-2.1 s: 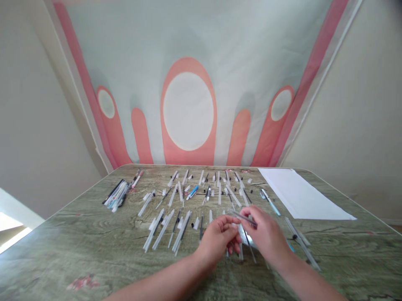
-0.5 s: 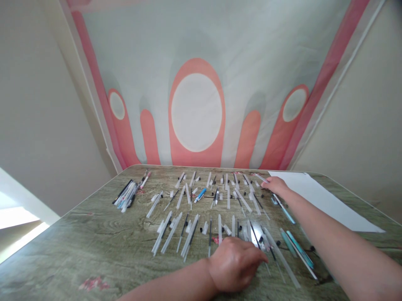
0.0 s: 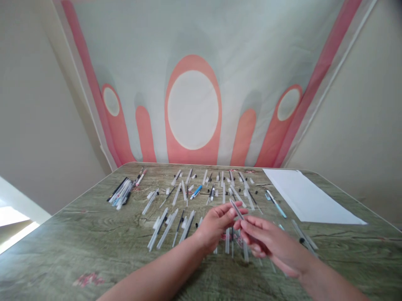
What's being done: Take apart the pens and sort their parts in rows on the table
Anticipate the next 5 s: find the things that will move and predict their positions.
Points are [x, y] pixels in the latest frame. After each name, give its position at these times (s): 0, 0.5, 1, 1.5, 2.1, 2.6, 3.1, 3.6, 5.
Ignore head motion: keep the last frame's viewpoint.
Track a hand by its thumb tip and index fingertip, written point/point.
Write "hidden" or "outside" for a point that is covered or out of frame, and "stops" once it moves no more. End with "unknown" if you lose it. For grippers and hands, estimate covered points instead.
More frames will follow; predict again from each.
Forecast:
translucent pen barrel: [237, 211] [229, 213] [232, 216] [230, 215] [230, 215] [232, 215] [229, 211] stops
left hand: [237, 211]/[242, 206] [225, 203]/[228, 203] [231, 213]/[235, 213] [232, 214]/[234, 214] [232, 214]/[233, 215] [234, 215]/[238, 211] [233, 214]/[231, 214] stops
right hand: [245, 219]/[239, 228] [245, 237]/[242, 250] [242, 241]/[239, 253] [240, 241]/[240, 258] [238, 240]/[239, 256] [240, 240]/[239, 256] [241, 236]/[240, 250] [243, 231]/[243, 245] [242, 232]/[241, 245]

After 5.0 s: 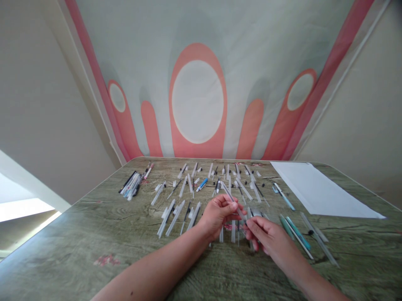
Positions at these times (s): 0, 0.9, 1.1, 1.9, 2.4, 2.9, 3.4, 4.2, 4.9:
translucent pen barrel: [233, 201] [233, 201] [233, 201] [232, 200] [232, 200] [232, 200] [232, 201] [230, 199] [201, 178]
left hand: [238, 205]/[235, 203] [237, 205]/[235, 203] [238, 205]/[235, 203] [237, 205]/[234, 204] [237, 204]/[234, 203] [237, 204]/[234, 202] [237, 204]/[234, 203] [236, 203]/[234, 201] [207, 179]/[207, 180]

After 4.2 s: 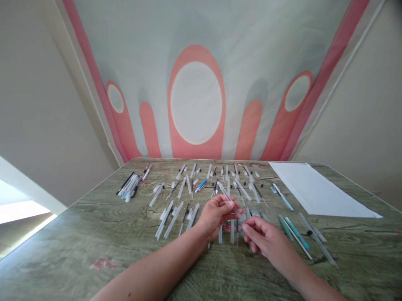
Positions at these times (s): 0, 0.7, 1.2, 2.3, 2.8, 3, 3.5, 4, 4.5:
translucent pen barrel: [229, 200] [200, 179] [232, 210] [251, 227] [265, 192] [272, 172] [260, 174] stops
left hand: [234, 204]/[233, 202] [205, 180]/[206, 181] [238, 204]/[238, 211] [258, 230]/[254, 235] [252, 223]/[254, 226] [254, 235]/[262, 234] [250, 233]/[259, 232] stops
right hand: [244, 225]/[244, 233] [251, 222]/[251, 232] [248, 225]/[248, 234] [252, 218]/[247, 220] [264, 185]/[262, 187] [269, 163]/[269, 163] [260, 167]/[261, 167] [263, 170]/[264, 169] [264, 169]/[264, 168]

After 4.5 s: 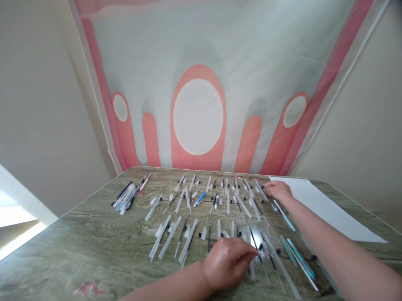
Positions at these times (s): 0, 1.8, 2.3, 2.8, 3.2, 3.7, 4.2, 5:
translucent pen barrel: hidden hidden hidden [132, 182] [254, 253] [265, 236] stops
right hand: [264, 185]/[265, 183] [248, 287]/[243, 285] [248, 284]/[242, 285] [248, 281]/[243, 285] [256, 239]/[242, 240] [268, 239]/[256, 253] [269, 243]/[261, 261] [268, 243]/[254, 257]

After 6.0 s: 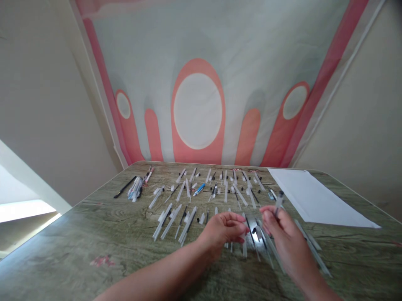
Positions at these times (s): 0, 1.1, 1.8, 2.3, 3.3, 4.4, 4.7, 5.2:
translucent pen barrel: [276, 209] [273, 177] [265, 202] [241, 211] [230, 248] [237, 257] [237, 257] [236, 254]
left hand: [248, 228]/[244, 223] [253, 263]/[272, 266] [250, 231]/[243, 215] [226, 203]/[226, 201] [247, 227]/[247, 232] [248, 229]/[251, 234] [245, 227]/[248, 231] [242, 224]/[246, 227]
right hand: [264, 214]/[260, 212] [268, 179]/[267, 176] [266, 194]/[258, 199] [254, 221]/[243, 212] [251, 222]/[249, 227] [272, 191]/[272, 194] [275, 184]/[276, 182] [271, 185]/[271, 183]

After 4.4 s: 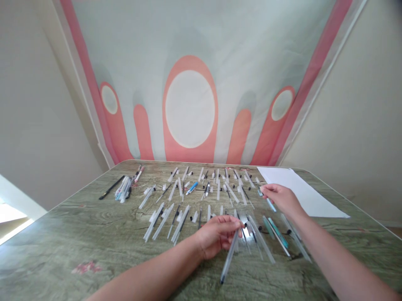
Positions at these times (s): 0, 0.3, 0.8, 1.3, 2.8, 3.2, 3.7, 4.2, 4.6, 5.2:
translucent pen barrel: [231, 253] [230, 253] [229, 250] [230, 236] [224, 206] [223, 206] [223, 207] [227, 212] stops
left hand: [241, 225]/[243, 230] [237, 223]/[240, 228] [235, 221]/[238, 224] [225, 206]/[229, 208] [224, 208]/[228, 208] [224, 209]/[228, 209] [224, 208]/[228, 209] [226, 212]/[230, 213] [228, 213]/[231, 214] [227, 209]/[231, 212]
right hand: [262, 188]/[262, 191] [264, 181]/[264, 180] [260, 183]/[261, 181] [255, 186]/[254, 192] [238, 227]/[235, 238] [236, 228]/[233, 241] [236, 228]/[230, 242] [238, 235]/[232, 248] [236, 237]/[237, 253] [235, 235]/[237, 246]

